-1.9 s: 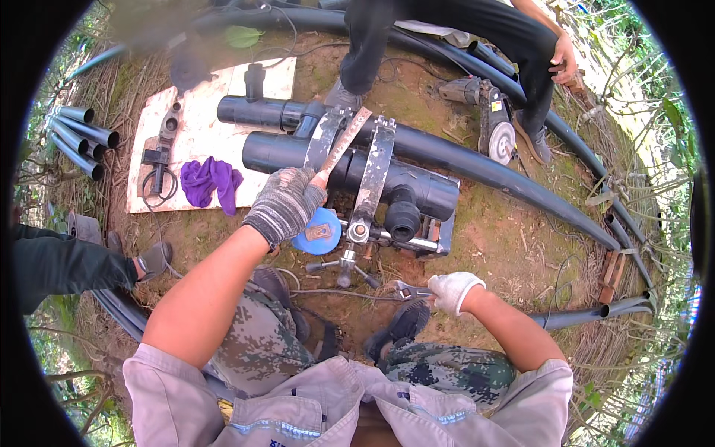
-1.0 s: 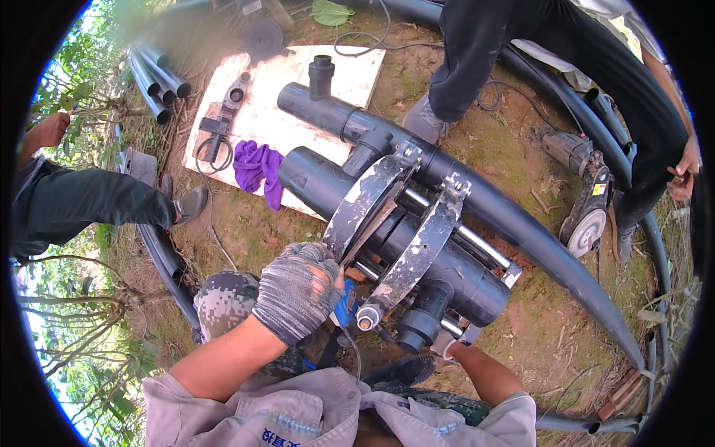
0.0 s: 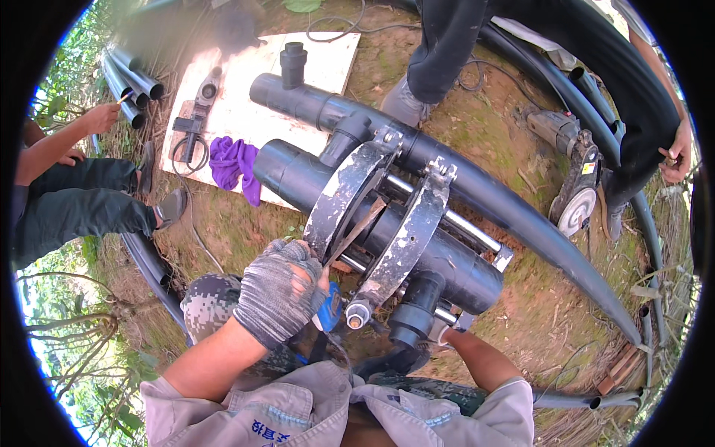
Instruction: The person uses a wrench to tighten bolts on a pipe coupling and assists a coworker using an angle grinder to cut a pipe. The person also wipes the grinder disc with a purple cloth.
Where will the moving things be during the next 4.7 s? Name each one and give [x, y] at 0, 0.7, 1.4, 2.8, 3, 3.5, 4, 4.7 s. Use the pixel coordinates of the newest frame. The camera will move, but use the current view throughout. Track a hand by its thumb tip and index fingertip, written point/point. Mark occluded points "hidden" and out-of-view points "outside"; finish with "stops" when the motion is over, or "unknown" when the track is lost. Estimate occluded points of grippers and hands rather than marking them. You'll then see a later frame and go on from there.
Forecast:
silver adjustable wrench: hidden hidden hidden [342, 414] [324, 407] [359, 358] [354, 354] [342, 350]
left hand: [322, 278]/[311, 277] [329, 275]/[313, 277] [324, 279]/[312, 277] [262, 255]/[258, 255] [261, 254]/[256, 253] [229, 243]/[225, 235] [378, 203]/[366, 142] [373, 212]/[369, 162]
right hand: [424, 329]/[423, 322] [423, 326]/[419, 318] [422, 334]/[426, 330] [341, 404]/[344, 390] [324, 393]/[325, 385] [369, 335]/[364, 328] [366, 325]/[362, 321] [369, 318]/[363, 318]

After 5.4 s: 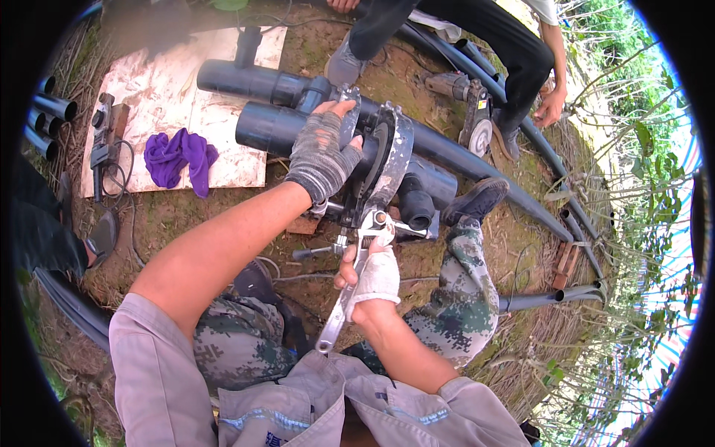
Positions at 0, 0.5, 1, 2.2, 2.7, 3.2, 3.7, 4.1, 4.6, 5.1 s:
silver adjustable wrench: [354, 277] [354, 288] [339, 272] [363, 287] [394, 266] [424, 260] [405, 246] [385, 255] [395, 261] [390, 270]
steel clamp nut: [380, 219] [380, 218] [380, 217] [375, 219] [376, 215] [371, 217] [365, 218] [365, 218] [375, 212] [375, 221]
left hand: [355, 140]/[351, 101] [352, 139]/[349, 101] [350, 137]/[350, 101] [346, 140]/[347, 103] [351, 138]/[351, 102] [358, 174]/[357, 119] unknown
right hand: [385, 236]/[362, 243] [377, 246]/[359, 249] [369, 235]/[347, 245] [379, 243]/[362, 255] [387, 233]/[374, 238] [411, 208]/[405, 221] [399, 214]/[392, 231] [375, 230]/[368, 244] [384, 235]/[384, 256] [385, 254]/[375, 263]

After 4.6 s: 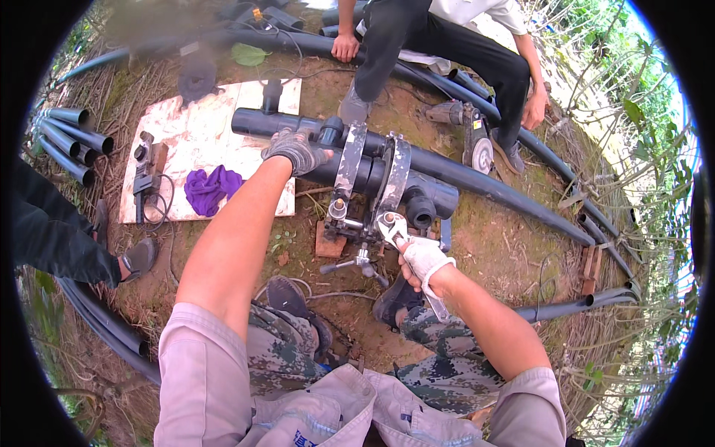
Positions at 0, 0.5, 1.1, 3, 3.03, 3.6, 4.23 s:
silver adjustable wrench: [412, 265] [408, 271] [400, 286] [362, 273] [364, 278] [413, 268] [362, 272]
left hand: [331, 155]/[303, 130] [298, 137]/[297, 144] [304, 138]/[300, 143] [287, 137]/[291, 140] [287, 136]/[291, 140] [288, 136]/[293, 139] [291, 136]/[297, 142]
right hand: [400, 242]/[402, 262] [402, 257]/[394, 268] [399, 263]/[387, 275] [373, 254]/[360, 256] [376, 257]/[363, 259] [410, 264]/[399, 270] [369, 260]/[360, 261]

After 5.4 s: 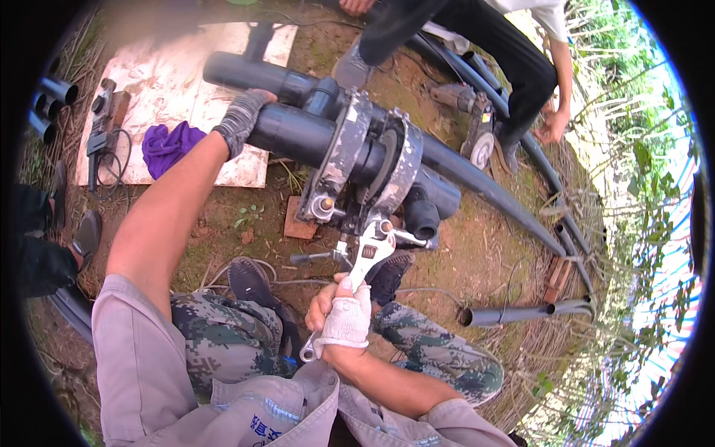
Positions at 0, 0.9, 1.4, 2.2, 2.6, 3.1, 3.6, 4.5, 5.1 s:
silver adjustable wrench: [347, 288] [411, 271] [408, 275] [360, 295] [361, 279] [365, 256] [299, 269] [368, 251] [303, 264]
right hand: [347, 280]/[337, 276] [415, 297]/[408, 297] [409, 303]/[403, 299] [345, 310]/[337, 309] [359, 296]/[352, 300] [369, 274]/[364, 281] [289, 278]/[281, 281] [370, 267]/[367, 274] [288, 279]/[286, 281]

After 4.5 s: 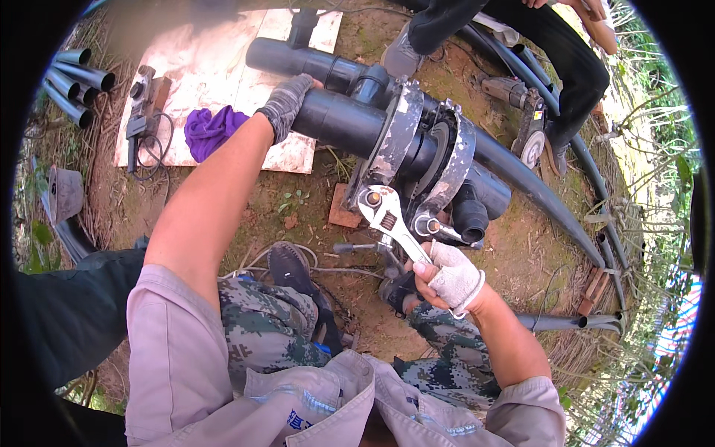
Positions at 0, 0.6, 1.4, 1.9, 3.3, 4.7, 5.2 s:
silver adjustable wrench: [413, 247] [340, 254] [410, 246] [368, 260] [444, 272] [391, 276] [420, 272]
left hand: [318, 79]/[321, 85] [316, 77]/[320, 84] [320, 80]/[324, 87] [317, 75]/[323, 84] [308, 78]/[315, 86] [299, 76]/[305, 81] [303, 80]/[307, 85]
right hand: [414, 264]/[410, 270] [330, 268]/[327, 270] [413, 277]/[405, 266] [347, 280]/[350, 278] [448, 297]/[440, 294] [397, 302]/[388, 304] [429, 293]/[421, 296]

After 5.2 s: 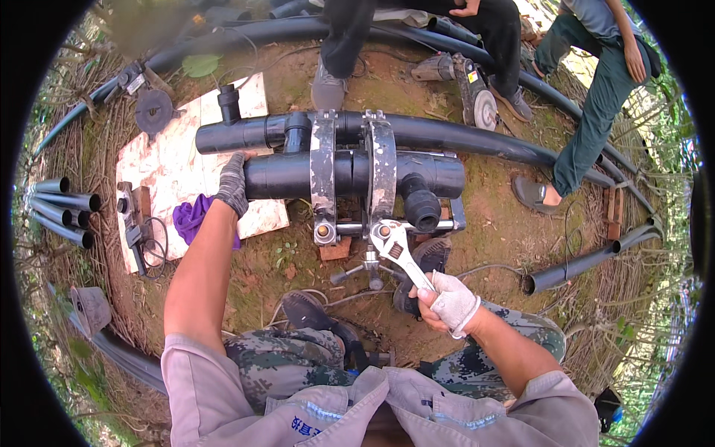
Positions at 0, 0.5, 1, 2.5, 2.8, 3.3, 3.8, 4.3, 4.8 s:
silver adjustable wrench: [416, 273] [403, 286] [378, 283] [382, 317] stops
left hand: [247, 149]/[253, 152] [250, 148]/[254, 154] [251, 152]/[254, 158] [341, 205]/[340, 175] [352, 247]/[344, 236] [240, 263]/[241, 276] [258, 282]/[259, 278] [274, 279]/[271, 280] [324, 204]/[316, 159]
right hand: [418, 290]/[414, 295] [392, 302]/[387, 304] [373, 300]/[370, 302] [392, 331]/[392, 317] [475, 269]/[482, 259] [464, 247]/[467, 237] [436, 256]/[441, 251] [413, 294]/[411, 285] [409, 294]/[411, 284]

